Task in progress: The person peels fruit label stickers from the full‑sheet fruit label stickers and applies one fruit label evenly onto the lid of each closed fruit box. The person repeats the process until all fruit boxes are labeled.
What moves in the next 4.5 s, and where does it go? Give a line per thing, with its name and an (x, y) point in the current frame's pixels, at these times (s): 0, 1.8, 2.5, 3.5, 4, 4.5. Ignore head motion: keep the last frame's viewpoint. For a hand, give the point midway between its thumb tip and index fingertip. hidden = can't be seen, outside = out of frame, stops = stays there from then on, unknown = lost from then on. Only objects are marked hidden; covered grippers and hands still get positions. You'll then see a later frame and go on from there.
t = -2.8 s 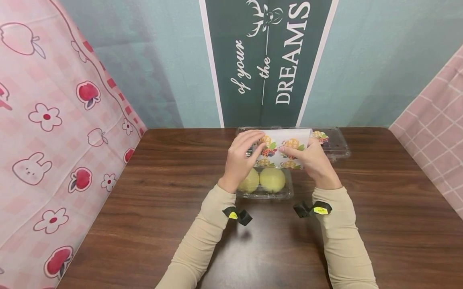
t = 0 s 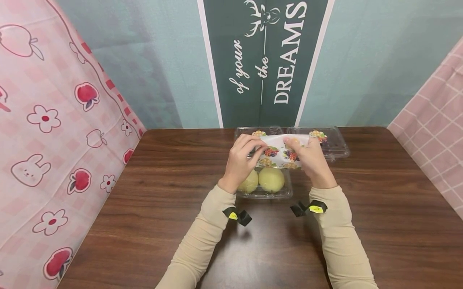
white sheet of fruit stickers: (281, 151) (340, 174) (330, 182) (323, 186) stops
colorful fruit label sticker: (269, 152) (260, 141) (256, 140) (258, 144) (254, 144) (254, 146)
left hand: (272, 147) (267, 144) (266, 142) (262, 143) (257, 141) (254, 141)
right hand: (289, 140) (356, 176) (341, 177) (315, 172) (305, 169) (294, 161)

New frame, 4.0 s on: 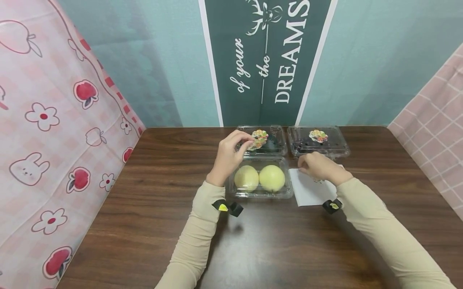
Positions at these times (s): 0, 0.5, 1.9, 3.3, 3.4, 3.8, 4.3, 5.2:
colorful fruit label sticker: (255, 144) (255, 145) (260, 162) (261, 172) stops
left hand: (258, 141) (255, 141) (263, 154) (264, 164) stops
right hand: (306, 169) (294, 161) stops

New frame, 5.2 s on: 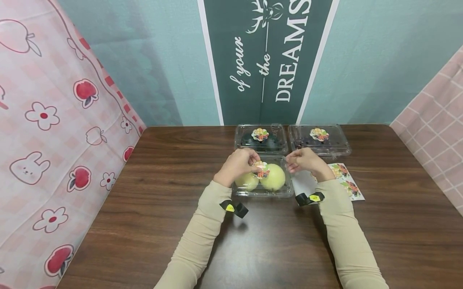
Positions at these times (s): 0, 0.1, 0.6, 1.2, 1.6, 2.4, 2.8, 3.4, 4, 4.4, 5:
left hand: (265, 167) (265, 167) (266, 164) (266, 165) (265, 169) (267, 171) (263, 165) (260, 162) (269, 165) (268, 158) (269, 157)

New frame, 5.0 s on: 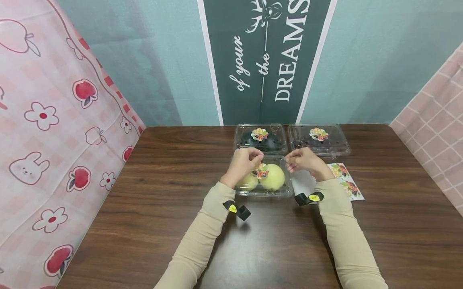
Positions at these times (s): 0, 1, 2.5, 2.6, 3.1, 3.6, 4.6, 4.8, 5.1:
left hand: (269, 156) (276, 163) (270, 158) (268, 156) (274, 170) (269, 166) (250, 156) (244, 157) (235, 159)

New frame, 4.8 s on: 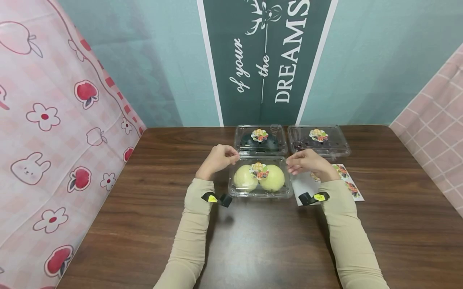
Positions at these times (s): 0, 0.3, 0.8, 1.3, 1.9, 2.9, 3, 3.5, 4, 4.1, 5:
colorful fruit label sticker: (260, 171) (260, 171) (259, 172) (252, 173) (243, 172) (222, 169) (221, 169) (220, 169) (211, 169) (210, 168) (200, 159)
clear plastic box of yellow pears: (260, 177) (260, 177) (259, 179) (252, 179) (244, 178) (223, 176) (222, 175) (221, 175) (213, 175) (211, 175) (202, 165)
left hand: (243, 159) (234, 160) (234, 168) (228, 169) (218, 167) (201, 164) (200, 164) (197, 169) (189, 168) (188, 167) (177, 160)
right hand: (293, 164) (294, 166) (294, 169) (286, 171) (276, 170) (255, 170) (254, 170) (252, 179) (242, 180) (241, 179) (230, 169)

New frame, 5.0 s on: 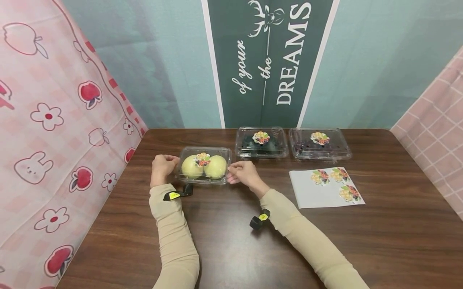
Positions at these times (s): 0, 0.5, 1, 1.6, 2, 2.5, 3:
colorful fruit label sticker: (203, 160) (203, 160) (203, 156) (203, 151) (205, 146) (206, 143) (206, 140)
clear plastic box of yellow pears: (204, 166) (203, 166) (204, 162) (204, 156) (206, 152) (206, 148) (207, 145)
left hand: (179, 161) (178, 171) (179, 168) (180, 162) (181, 157) (183, 153) (184, 150)
right hand: (232, 170) (229, 184) (229, 179) (229, 173) (229, 168) (229, 162) (229, 160)

